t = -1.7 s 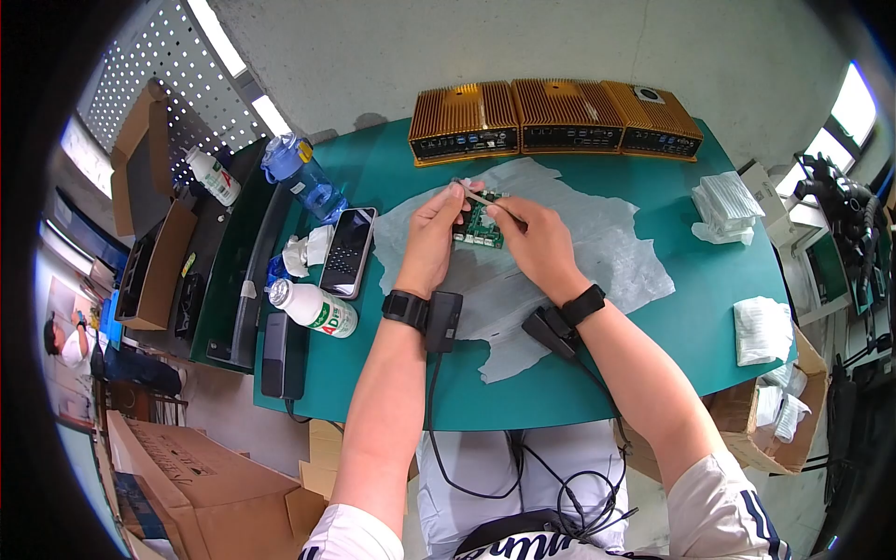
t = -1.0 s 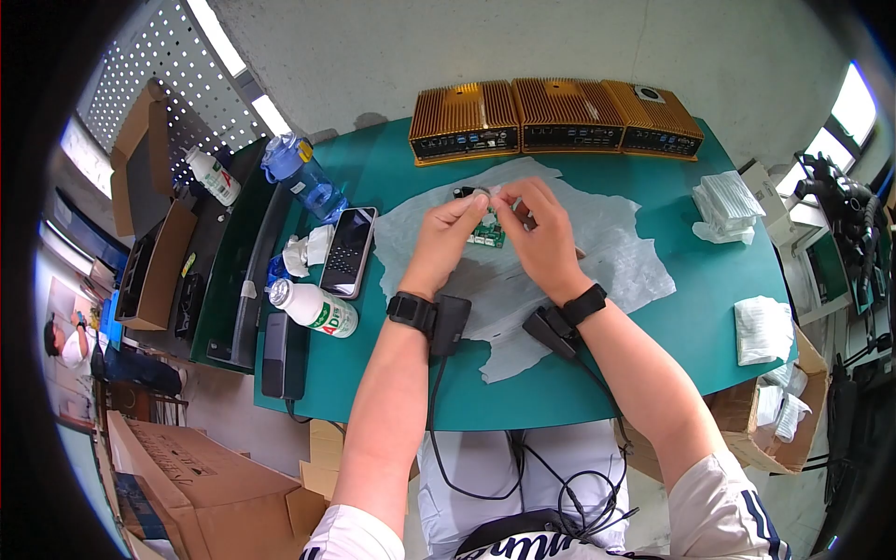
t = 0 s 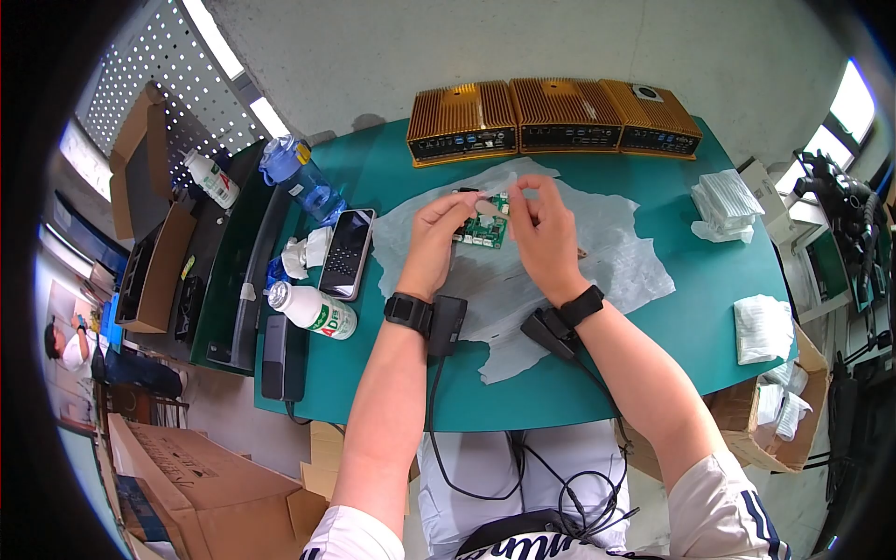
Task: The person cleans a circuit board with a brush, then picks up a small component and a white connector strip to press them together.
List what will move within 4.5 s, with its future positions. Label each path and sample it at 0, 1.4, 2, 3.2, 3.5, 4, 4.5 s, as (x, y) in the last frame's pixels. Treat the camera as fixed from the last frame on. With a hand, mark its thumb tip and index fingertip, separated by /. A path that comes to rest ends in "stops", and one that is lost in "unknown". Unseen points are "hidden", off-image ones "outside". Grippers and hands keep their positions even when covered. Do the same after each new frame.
small beige brush: (536, 221) (536, 219) (539, 215) (542, 219) (541, 219) (522, 222) (518, 223)
small translucent white connector piece: (489, 207) (488, 195) (491, 188) (483, 193) stops
right hand: (510, 198)/(517, 191) (506, 199)/(508, 192) (512, 193)/(511, 187) (505, 202)/(505, 194) (499, 206)/(500, 198) (498, 212)/(503, 205) (495, 217)/(498, 209)

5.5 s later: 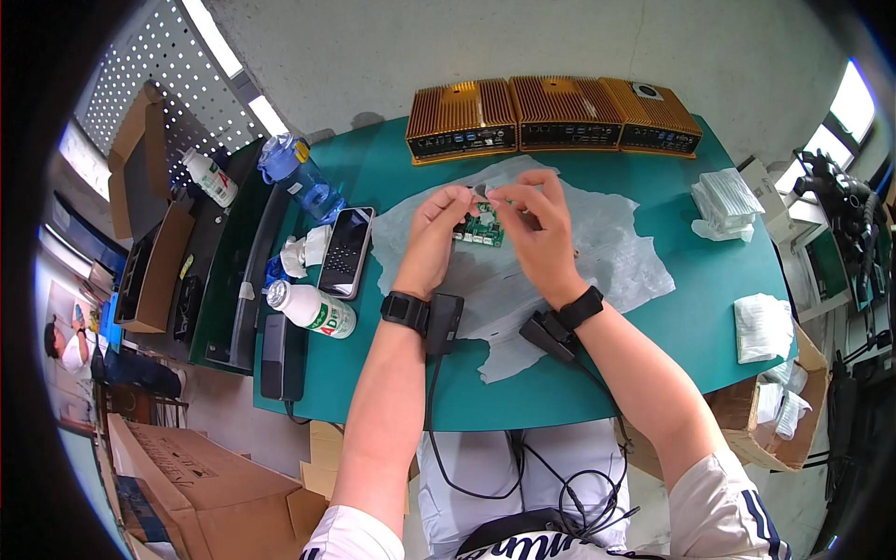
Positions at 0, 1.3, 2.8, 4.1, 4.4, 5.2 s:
small beige brush: (531, 220) (536, 226) (486, 203) (479, 200) (478, 200) (486, 201)
small translucent white connector piece: (479, 190) (481, 191) (445, 175) stops
left hand: (462, 193)/(473, 199) (483, 208)/(485, 180) (435, 187)/(444, 180) stops
right hand: (496, 207)/(496, 195) (509, 207)/(492, 197) (489, 214)/(494, 212) (491, 210)/(493, 215) (493, 210)/(492, 219) (490, 212)/(497, 213)

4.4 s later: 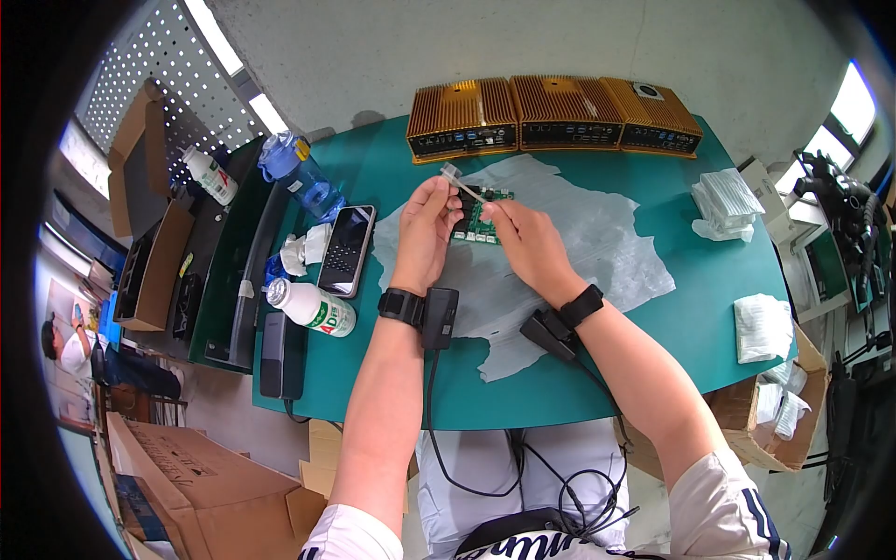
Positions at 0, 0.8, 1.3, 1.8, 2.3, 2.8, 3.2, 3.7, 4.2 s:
right hand: (493, 209)/(492, 218) (491, 210)/(498, 211) (490, 210)/(494, 212) (491, 210)/(493, 212) (494, 208)/(493, 217) (498, 207)/(500, 227) (502, 204)/(502, 213) (505, 199)/(505, 210) (501, 202)/(496, 194)

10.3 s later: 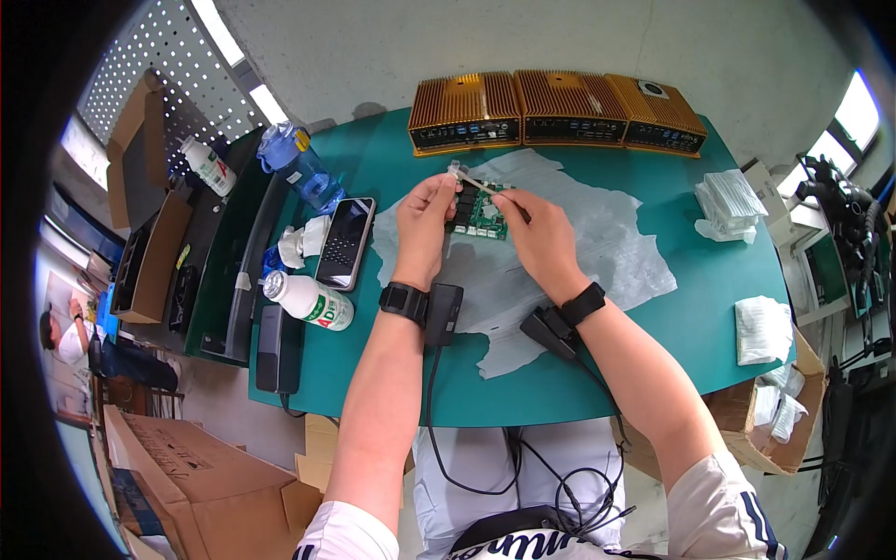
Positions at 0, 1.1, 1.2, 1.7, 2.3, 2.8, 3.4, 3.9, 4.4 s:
small beige brush: (491, 192) (484, 197) (483, 197) (510, 172) (506, 176) (510, 174) (507, 175) (514, 174) (523, 168)
small translucent white connector piece: (456, 168) (459, 168) (460, 168) (464, 170) (482, 183) (484, 183) (484, 184) (489, 190) (494, 191)
left hand: (451, 180)/(460, 181) (448, 182)/(458, 181) (448, 183)/(459, 181) (456, 185)/(462, 182) (475, 194)/(483, 190) (478, 194)/(484, 190) (479, 194)/(485, 193) (482, 200)/(492, 197) (484, 200)/(493, 199)
right hand: (503, 201)/(504, 203) (498, 216)/(497, 213) (498, 217)/(497, 214) (506, 196)/(498, 190) (505, 197)/(494, 187) (508, 198)/(497, 190) (507, 198)/(498, 193) (494, 198)/(519, 174) (501, 197)/(518, 175)

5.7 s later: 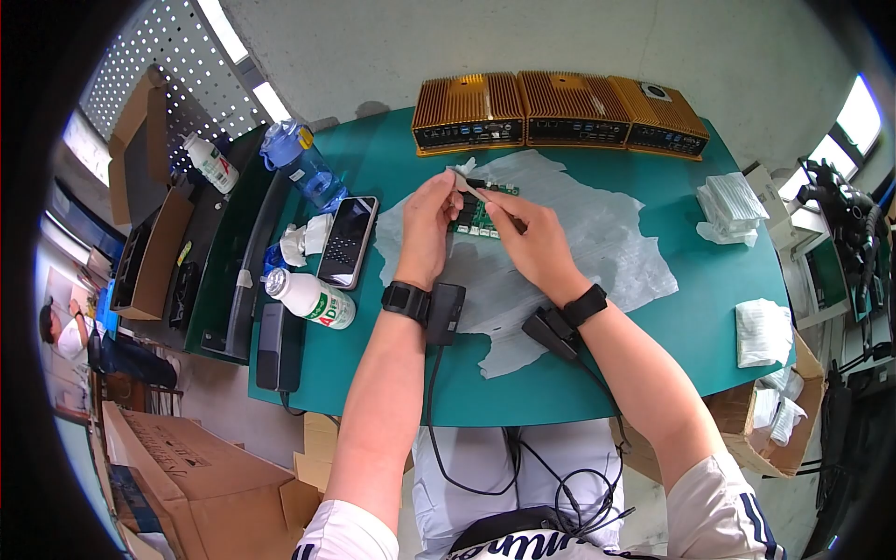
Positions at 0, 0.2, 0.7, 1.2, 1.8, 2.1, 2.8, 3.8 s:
small beige brush: (489, 203) (491, 203) (492, 202) (491, 200) (487, 198) (492, 198) (492, 205) (510, 209)
small translucent white connector piece: (455, 172) (456, 172) (460, 171) (463, 169) (465, 170) (465, 170) (470, 173) (475, 176)
right hand: (493, 209)/(487, 194) (493, 211)/(489, 195) (496, 212)/(488, 175) (498, 216)/(480, 173) (506, 220)/(480, 174) (504, 211)/(497, 171) (506, 214)/(483, 173) (497, 206)/(492, 182)

